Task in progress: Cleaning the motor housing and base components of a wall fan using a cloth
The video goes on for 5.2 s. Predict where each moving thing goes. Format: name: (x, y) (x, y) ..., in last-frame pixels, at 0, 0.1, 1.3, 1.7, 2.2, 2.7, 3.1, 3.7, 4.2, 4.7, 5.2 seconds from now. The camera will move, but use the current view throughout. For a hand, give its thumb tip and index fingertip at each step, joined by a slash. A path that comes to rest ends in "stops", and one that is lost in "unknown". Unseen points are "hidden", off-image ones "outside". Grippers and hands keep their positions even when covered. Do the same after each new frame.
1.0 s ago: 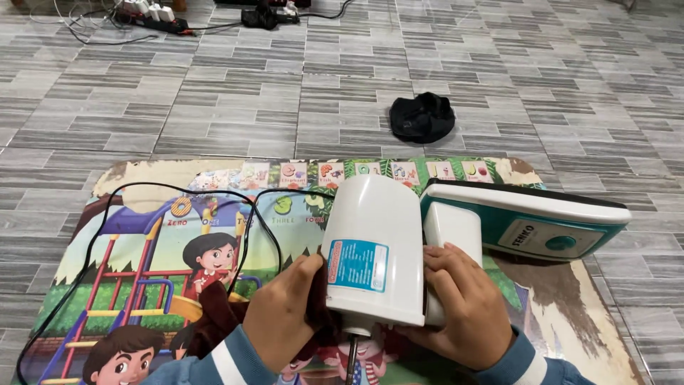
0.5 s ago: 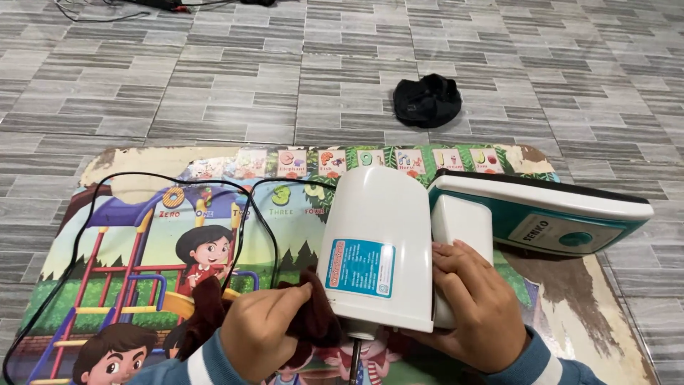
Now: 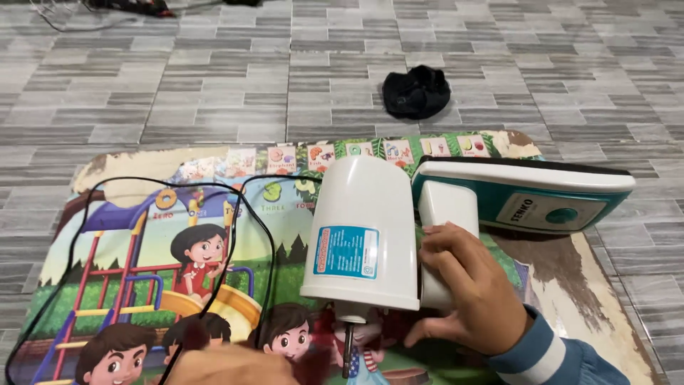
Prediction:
dark maroon cloth: (310, 361) (317, 360) (460, 325) (450, 327) (428, 247) (434, 250) (435, 251) (442, 246) (440, 253) (435, 306) (442, 303)
white and teal wall fan body: (406, 230) (407, 230) (399, 231) (399, 228) (396, 228) (396, 231) (397, 229) (394, 222) (399, 222) (402, 220) (405, 222)
left hand: (265, 304)/(269, 304) (240, 297)/(241, 304) (387, 308)/(390, 257) (386, 307)/(387, 257) (388, 311)/(389, 259) (387, 316)/(389, 264) (387, 315)/(389, 267) (384, 313)/(388, 263) stops
right hand: (399, 336)/(417, 254) (405, 353)/(417, 254) (425, 185)/(430, 175) (418, 235)/(423, 210) (415, 250)/(420, 216) (418, 255)/(434, 220) (417, 255)/(434, 220) (424, 256)/(438, 221) (426, 265)/(440, 232) (420, 227)/(426, 205) (420, 213)/(420, 198)

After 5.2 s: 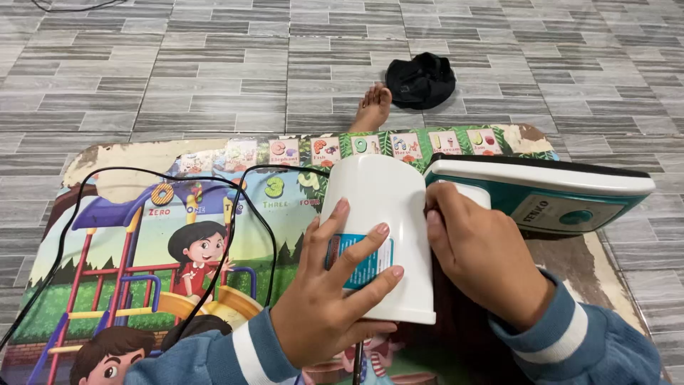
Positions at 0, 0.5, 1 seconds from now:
dark maroon cloth: (457, 315) (458, 273) (460, 283)
left hand: (396, 326)/(404, 272) (388, 324)/(403, 272) (378, 321)/(401, 269)
right hand: (432, 220)/(432, 205) (432, 307)/(442, 277) (433, 315)/(439, 275)

